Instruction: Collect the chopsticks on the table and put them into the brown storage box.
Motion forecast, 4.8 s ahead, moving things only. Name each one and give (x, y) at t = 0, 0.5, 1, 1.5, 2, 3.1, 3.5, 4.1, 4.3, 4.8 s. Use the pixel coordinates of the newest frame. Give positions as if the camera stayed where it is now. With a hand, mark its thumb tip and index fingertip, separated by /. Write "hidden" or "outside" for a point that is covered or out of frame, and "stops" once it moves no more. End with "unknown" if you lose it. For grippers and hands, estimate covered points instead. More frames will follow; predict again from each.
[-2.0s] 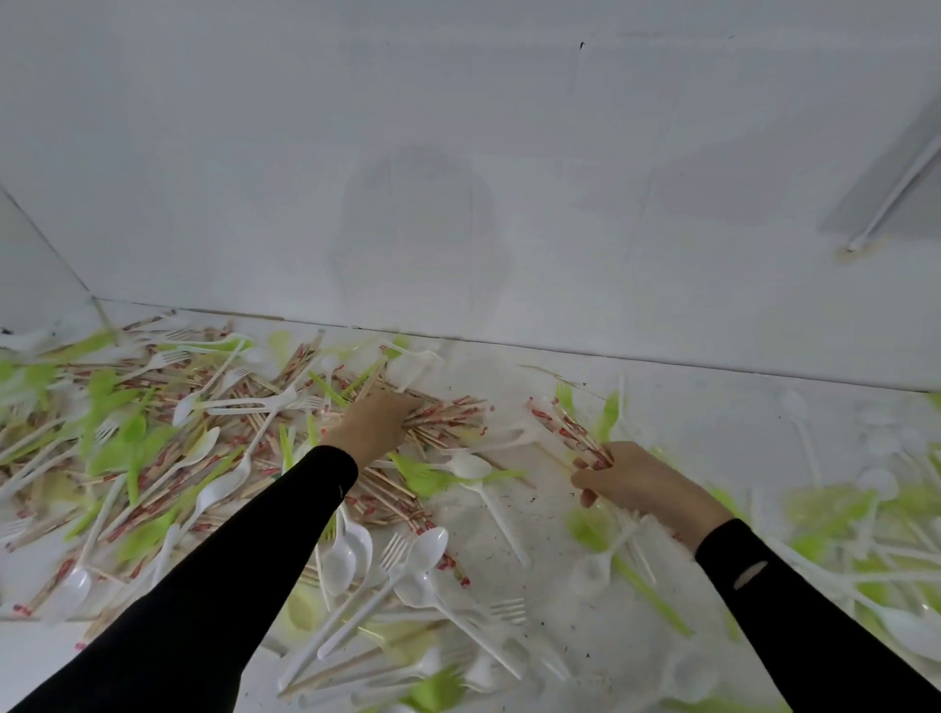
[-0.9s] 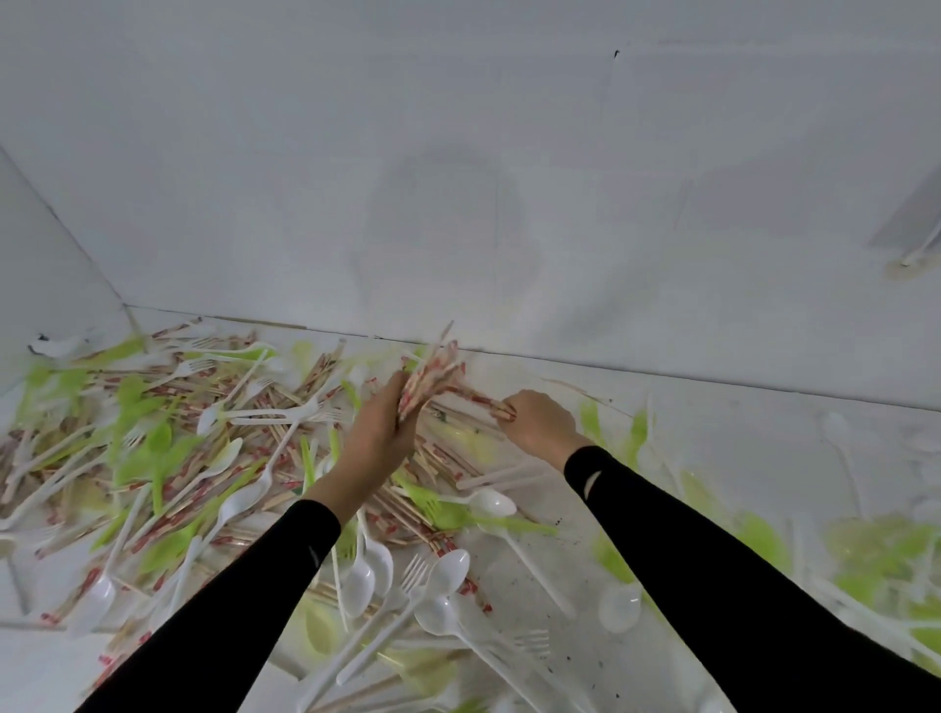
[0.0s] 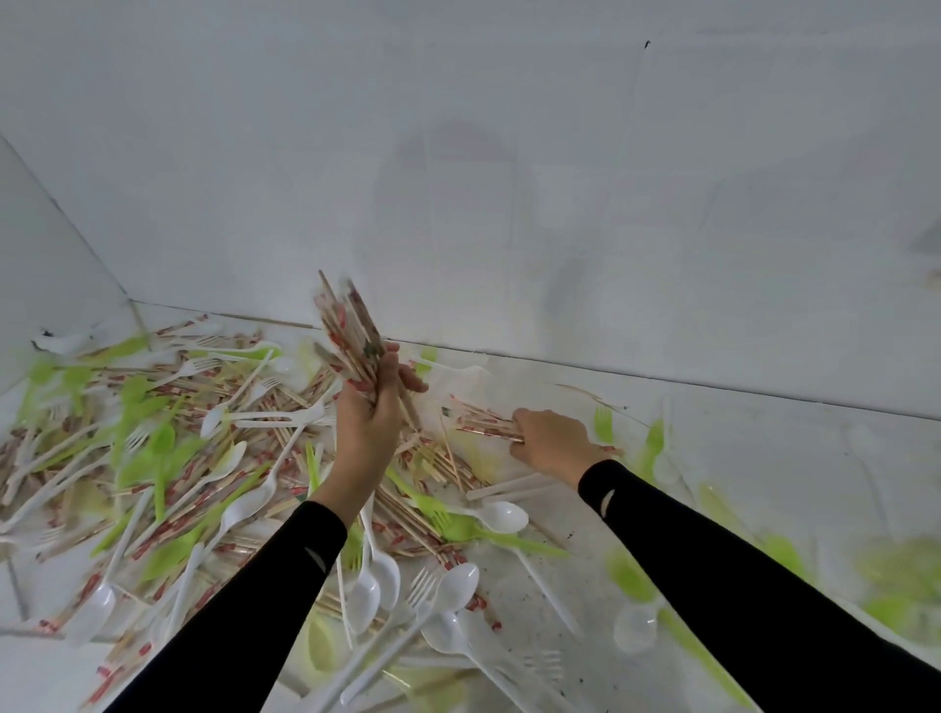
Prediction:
bundle of wrapped chopsticks: (503, 428) (733, 510) outside hidden hidden outside hidden hidden hidden hidden
bundle of wrapped chopsticks: (360, 345) (488, 402) (878, 493) outside outside outside outside hidden hidden hidden
left hand: (390, 354)/(415, 358) (522, 396)/(534, 407) outside outside outside outside unknown
right hand: (513, 438)/(521, 432) (693, 494)/(667, 501) outside outside unknown

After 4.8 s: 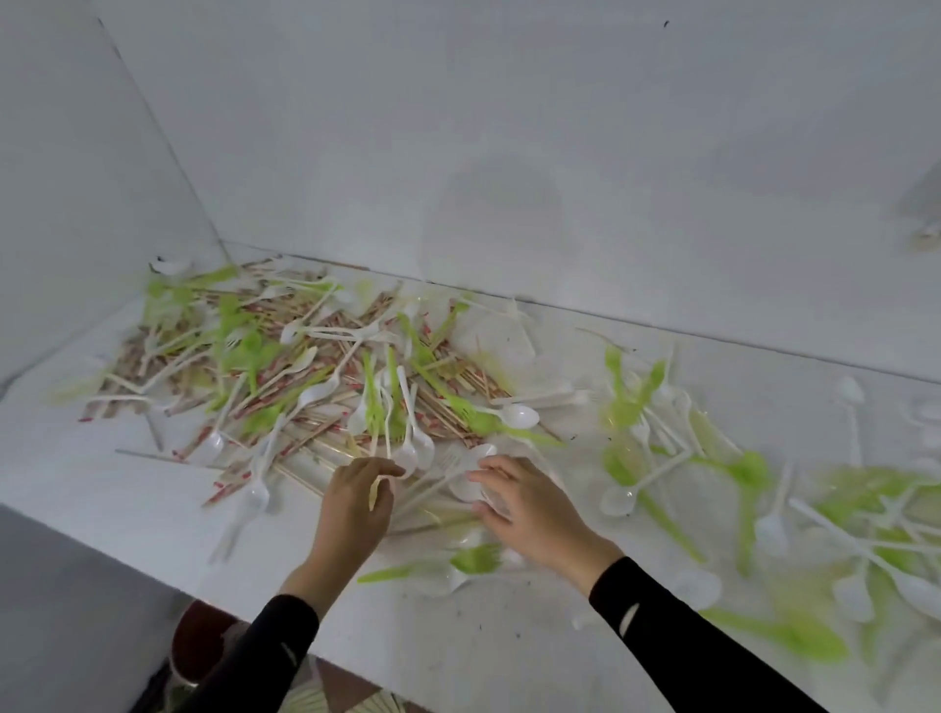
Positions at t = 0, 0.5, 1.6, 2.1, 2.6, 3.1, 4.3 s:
bundle of bare and wrapped chopsticks: hidden hidden (296, 482) (313, 469) (322, 449) (253, 346) (328, 430)
bundle of bare and wrapped chopsticks: hidden hidden hidden (387, 454) (396, 459) (357, 439) (399, 458)
left hand: (383, 486)/(397, 477) (436, 525)/(428, 528) (282, 507)/(288, 489) (304, 473)/(320, 462) (323, 448)/(338, 440) (259, 333)/(282, 338) (303, 429)/(315, 427)
right hand: (476, 498)/(468, 479) (524, 513)/(515, 508) (385, 500)/(368, 491) (416, 482)/(432, 486) (429, 462)/(431, 465) (396, 474)/(389, 450) (403, 453)/(405, 450)

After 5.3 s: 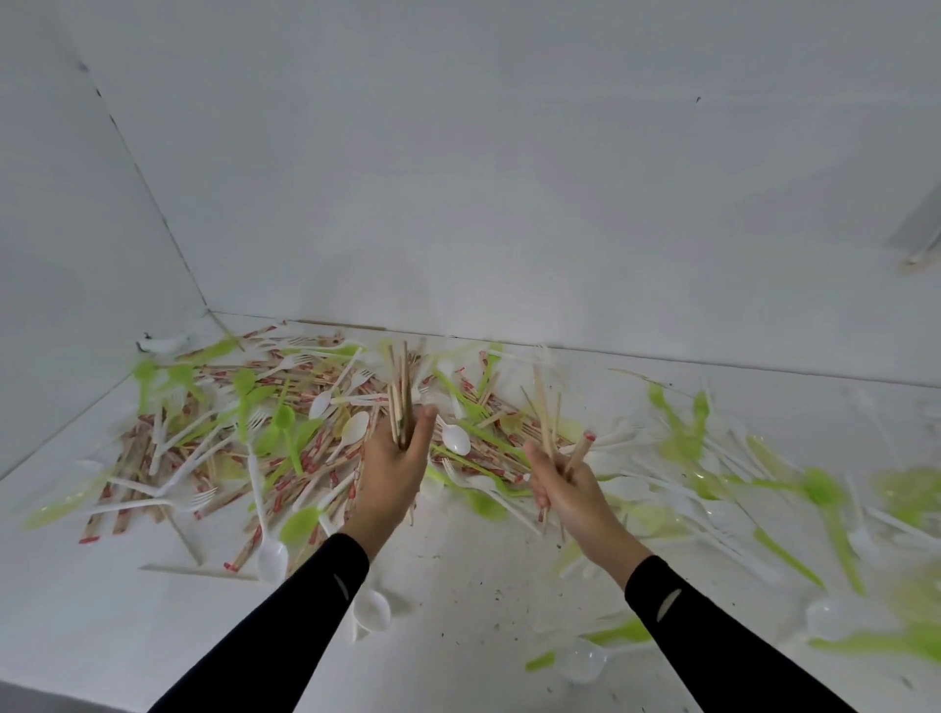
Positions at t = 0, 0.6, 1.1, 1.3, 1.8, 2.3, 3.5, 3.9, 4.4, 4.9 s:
bundle of bare and wrapped chopsticks: (401, 404) (486, 438) (503, 445) (497, 446) (476, 417) (406, 350) (464, 462) (463, 478) (465, 480) (445, 368)
bundle of bare and wrapped chopsticks: (553, 448) (563, 464) (617, 453) (591, 461) (560, 472) (576, 454) (609, 406) (519, 422) (573, 424) (649, 322)
left hand: (433, 409)/(415, 450) (474, 448)/(482, 440) (484, 455)/(499, 430) (478, 450)/(497, 423) (483, 424)/(475, 424) (421, 351)/(432, 357) (466, 465)/(470, 456) (458, 472)/(472, 467) (454, 478)/(473, 470) (453, 378)/(456, 375)
right hand: (528, 445)/(546, 490) (557, 472)/(568, 481) (615, 464)/(621, 467) (577, 485)/(589, 493) (584, 495)/(592, 497) (575, 464)/(598, 480) (596, 402)/(597, 422) (505, 434)/(525, 442) (567, 435)/(581, 444) (615, 318)/(604, 325)

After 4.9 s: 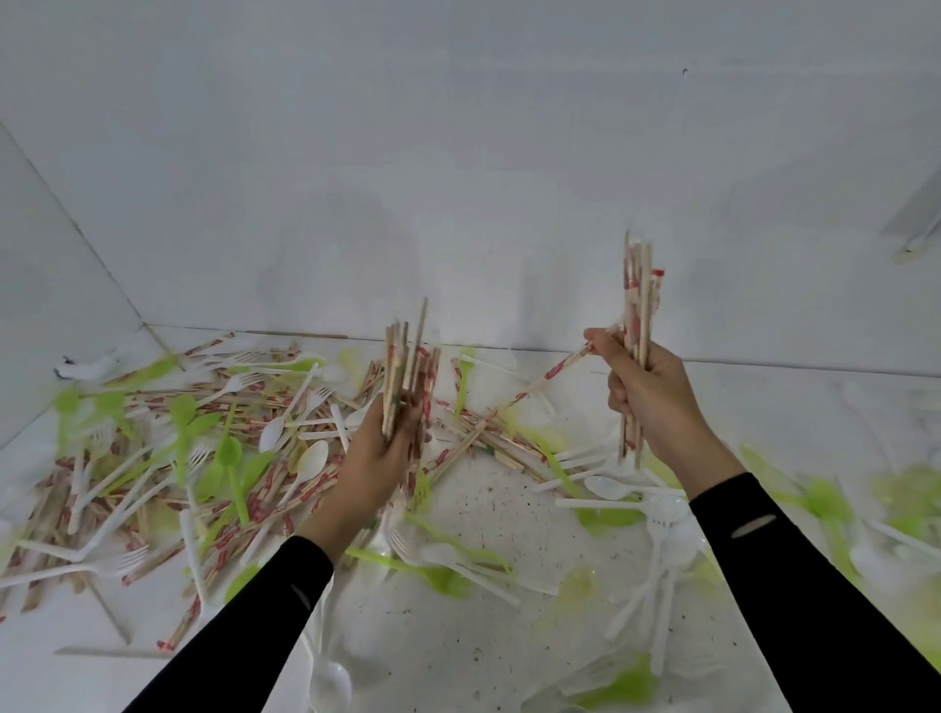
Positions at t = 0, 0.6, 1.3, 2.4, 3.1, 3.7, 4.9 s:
bundle of bare and wrapped chopsticks: (406, 397) (378, 421) (382, 423) (469, 442) (394, 409) (521, 402) outside
bundle of bare and wrapped chopsticks: (637, 341) (505, 429) (540, 427) (552, 447) (541, 448) (725, 429) outside
left hand: (415, 409)/(418, 405) (388, 405)/(393, 403) (395, 407)/(399, 409) (480, 481)/(463, 472) (412, 405)/(413, 399) (515, 362)/(506, 352) outside
right hand: (597, 336)/(586, 343) (501, 436)/(519, 444) (535, 438)/(550, 442) (549, 466)/(569, 479) (536, 460)/(557, 477) (714, 404)/(689, 408) outside

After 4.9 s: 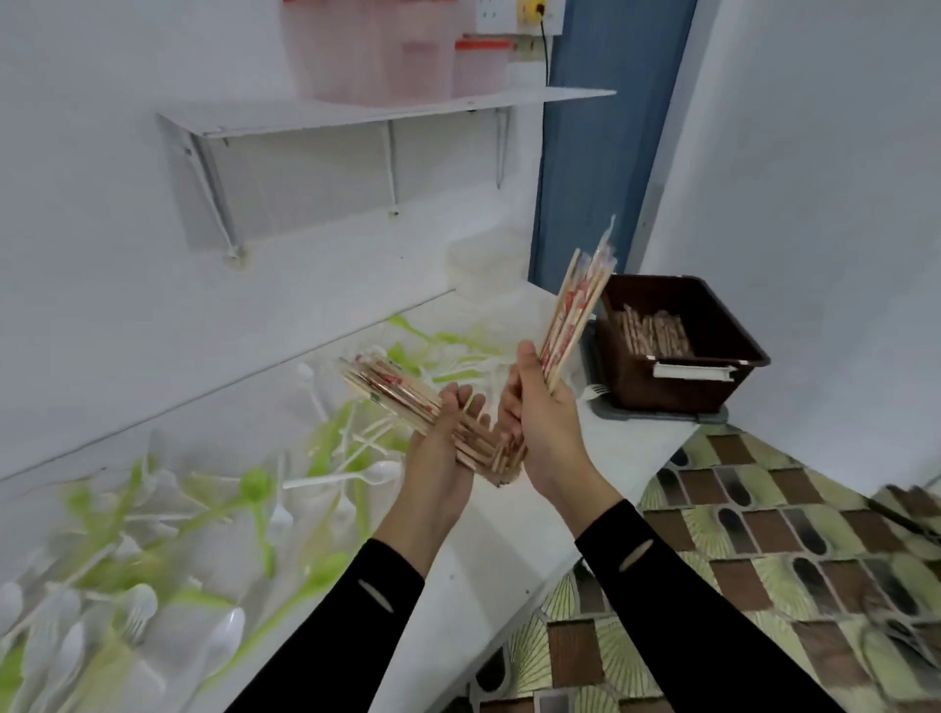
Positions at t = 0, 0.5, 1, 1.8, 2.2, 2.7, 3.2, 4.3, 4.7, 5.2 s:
bundle of bare and wrapped chopsticks: (426, 416) (563, 342) (621, 269) (646, 328) stops
bundle of bare and wrapped chopsticks: (559, 345) (665, 334) (740, 262) (681, 334) (674, 326) (680, 327) (680, 324) (680, 321) (681, 328) (667, 329)
left hand: (457, 396)/(464, 389) (578, 323)/(579, 313) (637, 261)/(639, 259) (666, 335)/(646, 310) (662, 341)/(638, 301) (646, 340)/(639, 323) (654, 333)/(650, 330) (649, 319)/(641, 316) (664, 326)/(646, 335) (624, 299)/(651, 288)
right hand: (521, 344)/(519, 391) (646, 317)/(628, 314) (725, 249)/(706, 249) (675, 341)/(685, 327) (665, 324)/(677, 314) (691, 337)/(692, 326) (678, 332)/(682, 337) (658, 336)/(644, 330) (683, 348)/(679, 348) (664, 308)/(654, 304)

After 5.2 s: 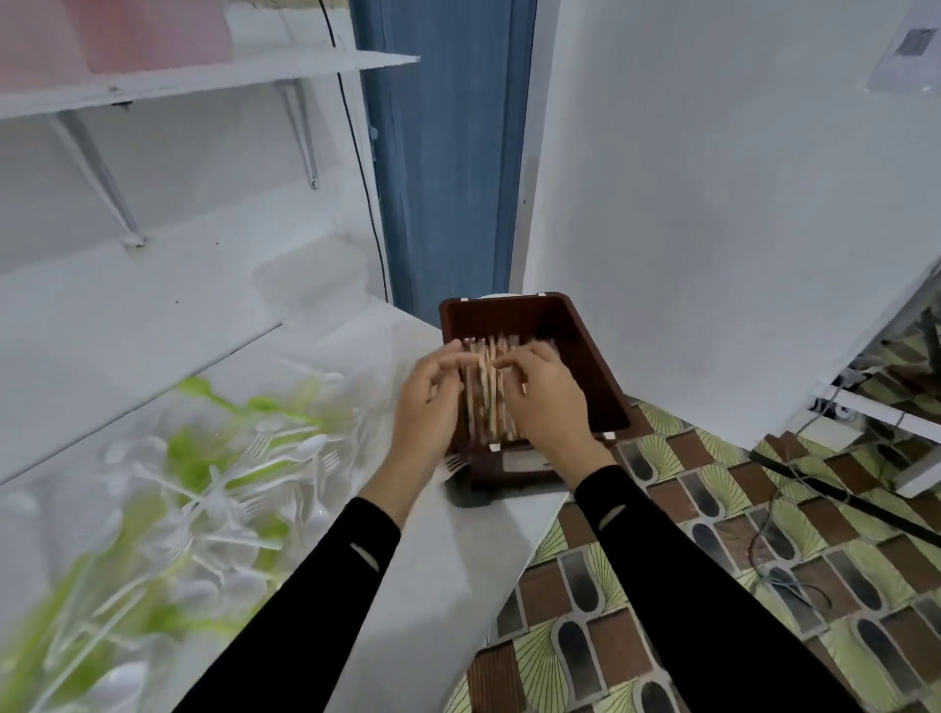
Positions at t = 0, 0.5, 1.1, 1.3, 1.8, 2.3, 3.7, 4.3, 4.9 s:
left hand: (453, 369)/(481, 357) outside unknown
right hand: (509, 371)/(497, 363) outside unknown

